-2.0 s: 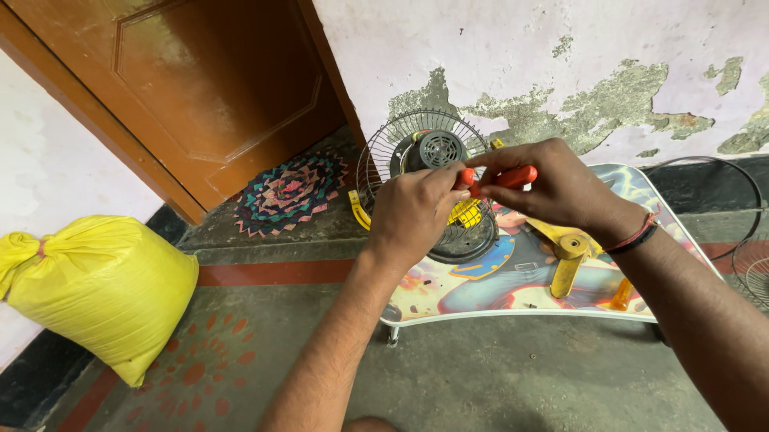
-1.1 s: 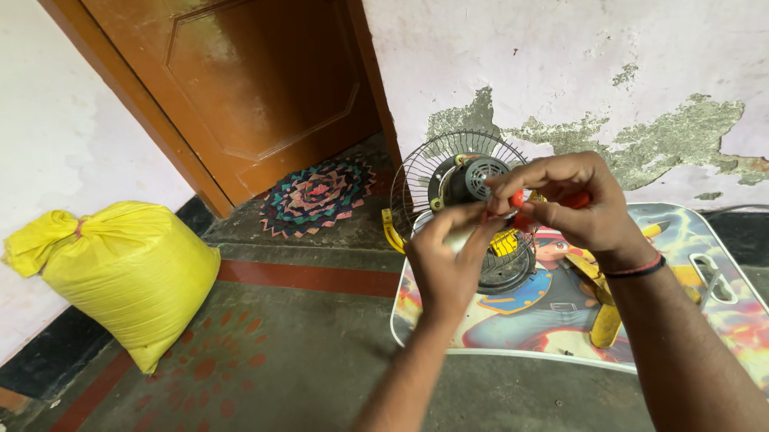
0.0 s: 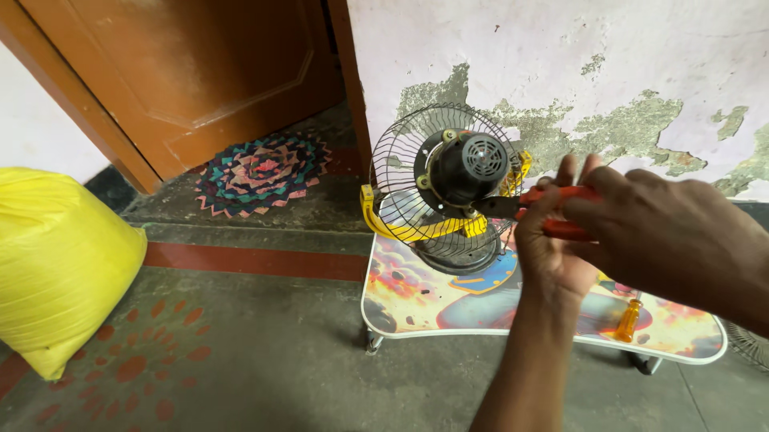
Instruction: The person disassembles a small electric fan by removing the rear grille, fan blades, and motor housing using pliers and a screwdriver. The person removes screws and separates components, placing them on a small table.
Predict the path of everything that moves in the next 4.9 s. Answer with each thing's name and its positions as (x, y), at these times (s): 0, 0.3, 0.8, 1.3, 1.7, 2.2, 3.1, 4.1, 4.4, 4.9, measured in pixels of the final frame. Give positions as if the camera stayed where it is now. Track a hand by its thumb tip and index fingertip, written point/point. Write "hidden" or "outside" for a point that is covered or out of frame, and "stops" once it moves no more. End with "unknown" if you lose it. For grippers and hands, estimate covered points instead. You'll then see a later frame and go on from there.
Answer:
red-handled pliers: (543, 210) (558, 212) (547, 209) (535, 210) (533, 206) (514, 206) (553, 218) (528, 215) (532, 209) (526, 202)
small white cylindrical part: hidden hidden hidden hidden hidden hidden (577, 263) (555, 279) (431, 279) hidden
left hand: (552, 192)/(542, 191) (581, 212)/(577, 168) (561, 218)/(562, 157) (547, 214)/(553, 158) (544, 207)/(559, 162) (502, 203)/(529, 184) (529, 209)/(564, 194) (524, 228)/(558, 229) (388, 264)/(416, 248) (419, 233)/(440, 204)
right hand: (586, 253)/(582, 216) (622, 226)/(622, 202) (598, 231)/(582, 183) (574, 229)/(575, 185) (554, 228)/(563, 197) (543, 218)/(551, 206) (595, 243)/(589, 203) (569, 232)/(558, 177) (585, 229)/(559, 168) (583, 216)/(546, 154)

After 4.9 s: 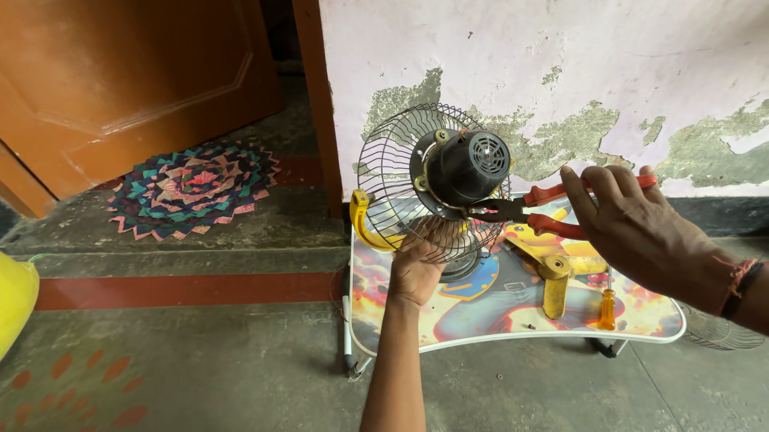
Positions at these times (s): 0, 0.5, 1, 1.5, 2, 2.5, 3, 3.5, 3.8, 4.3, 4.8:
red-handled pliers: (544, 210) (547, 216) (501, 278) (542, 238) (529, 228) (536, 226) (497, 276) (535, 219) (506, 263) (547, 227) (534, 203)
small black and yellow fan with wire grille: (437, 192) (440, 196) (439, 196) (446, 195) (441, 196) (447, 193) (443, 196) (457, 195) (450, 195) stops
left hand: (426, 247)/(439, 214) (433, 255)/(444, 216) (428, 256)/(439, 222) (451, 257)/(447, 216) (451, 259)/(448, 221) (466, 254)/(453, 215) (470, 260)/(454, 218) (471, 259)/(463, 219) (460, 254)/(452, 217) (426, 252)/(449, 216) (461, 255)/(455, 211)
right hand: (601, 221)/(566, 162) (595, 229)/(570, 177) (537, 316)/(509, 276) (558, 264)/(567, 214) (543, 244)/(550, 207) (547, 249)/(554, 197) (504, 306)/(511, 273) (554, 227)/(548, 189) (530, 291)/(529, 262) (559, 246)/(566, 191) (556, 205)/(543, 175)

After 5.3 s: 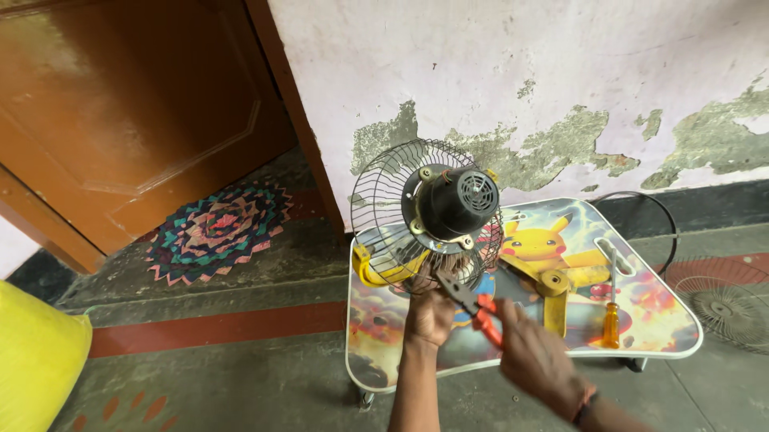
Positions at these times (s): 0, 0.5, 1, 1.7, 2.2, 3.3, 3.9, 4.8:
red-handled pliers: (485, 316) (538, 332) (516, 301) (526, 302) (522, 301) (540, 217) (541, 215) (564, 225)
small black and yellow fan with wire grille: (430, 222) (436, 219) (440, 216) (446, 215) (440, 219) (424, 220) (430, 217) (419, 221)
left hand: (447, 287)/(442, 247) (447, 264)/(445, 235) (448, 274)/(442, 239) (429, 278)/(446, 237) (440, 274)/(443, 241) (443, 283)/(444, 244) (458, 280)/(456, 240) (466, 279)/(454, 234)
right hand: (515, 340)/(505, 310) (564, 393)/(516, 344) (559, 340)/(487, 315) (533, 345)/(521, 305) (539, 338)/(533, 306) (566, 219)/(537, 171) (566, 217)/(518, 182) (598, 218)/(557, 201)

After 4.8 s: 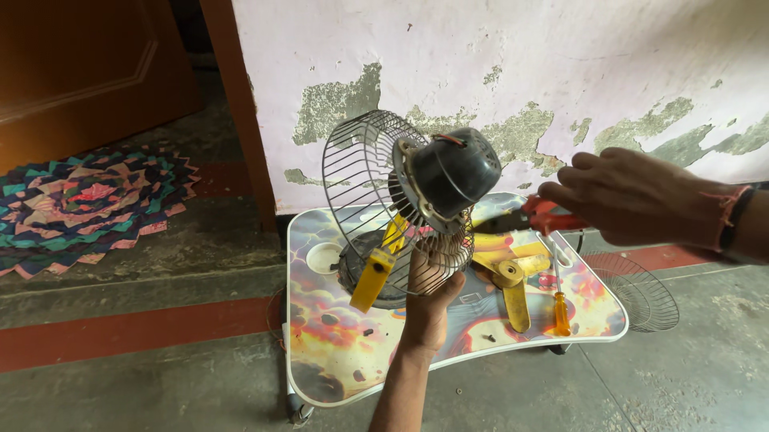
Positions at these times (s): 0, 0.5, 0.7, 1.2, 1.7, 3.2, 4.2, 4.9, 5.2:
red-handled pliers: (548, 216) (568, 248) (571, 237) (553, 190) (544, 184) (551, 190) (532, 171) (542, 177) (539, 175)
left hand: (464, 275)/(441, 222) (463, 270)/(430, 224) (463, 273)/(437, 224) (450, 276)/(431, 219) (445, 291)/(431, 221) (450, 290)/(430, 229) (450, 295)/(432, 228) stops
right hand: (584, 209)/(542, 190) (584, 288)/(570, 271) (585, 256)/(557, 235) (562, 203)/(559, 156) (558, 192)/(546, 145) (559, 198)/(549, 165) (552, 164)/(533, 138) (549, 189)/(538, 143) (567, 172)/(529, 143)

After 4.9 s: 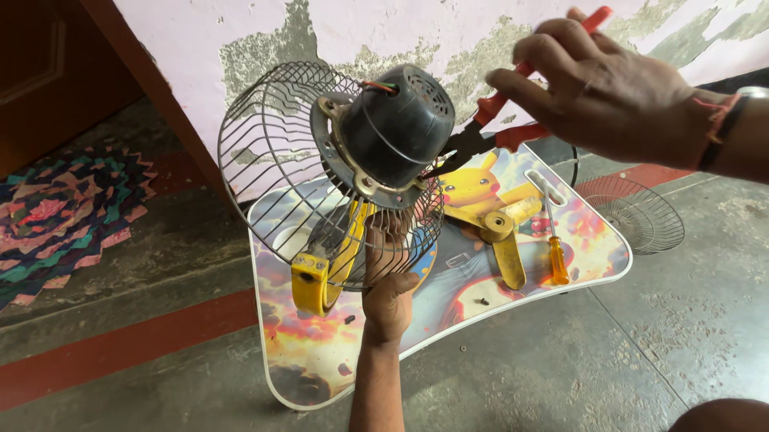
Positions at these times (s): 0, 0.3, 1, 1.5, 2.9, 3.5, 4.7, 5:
red-handled pliers: (502, 121) (500, 119) (507, 124) (517, 148) (519, 148) (503, 121) (502, 127) (506, 142)
right hand: (514, 135)/(491, 77) (535, 109)/(481, 78) (532, 107)/(485, 78) (527, 155)/(533, 104) (528, 161)/(512, 111) (530, 107)/(483, 81) (534, 115)/(471, 96) (510, 157)/(500, 111)

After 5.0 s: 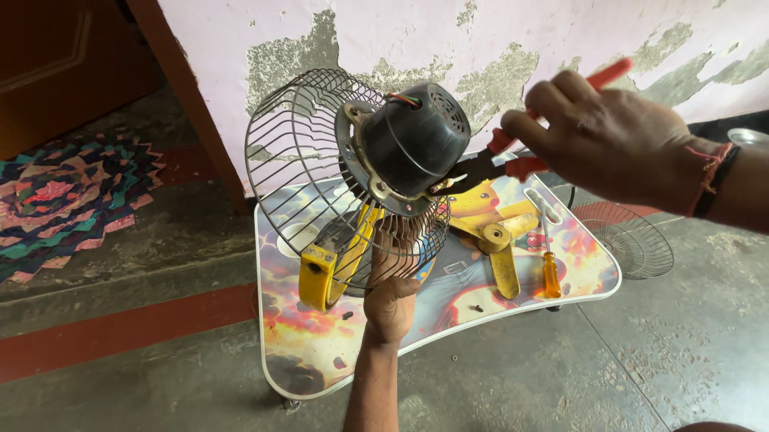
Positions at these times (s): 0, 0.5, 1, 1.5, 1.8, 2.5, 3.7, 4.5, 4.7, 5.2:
red-handled pliers: (517, 151) (538, 213) (539, 274) (441, 234) (437, 270) (451, 267) (457, 283) stops
small black and yellow fan with wire grille: (356, 180) (351, 184) (399, 158) (465, 171) (389, 197) (394, 185) (387, 191) (418, 197) (401, 198) (427, 168)
small white cylindrical part: hidden hidden (422, 272) (315, 270) (226, 269) hidden hidden hidden hidden hidden
left hand: (412, 289)/(395, 204) (416, 286)/(396, 203) (429, 292)/(401, 235) (422, 296)/(345, 230) (379, 213)/(212, 177) (348, 230)/(255, 142) (308, 256)/(284, 247) (436, 293)/(373, 252) (494, 320)/(426, 255) (301, 203)/(270, 172)
right hand: (519, 165)/(513, 122) (567, 253)/(519, 231) (539, 302)/(527, 281) (436, 235)/(447, 227) (436, 265)/(452, 226) (441, 303)/(439, 271) unknown

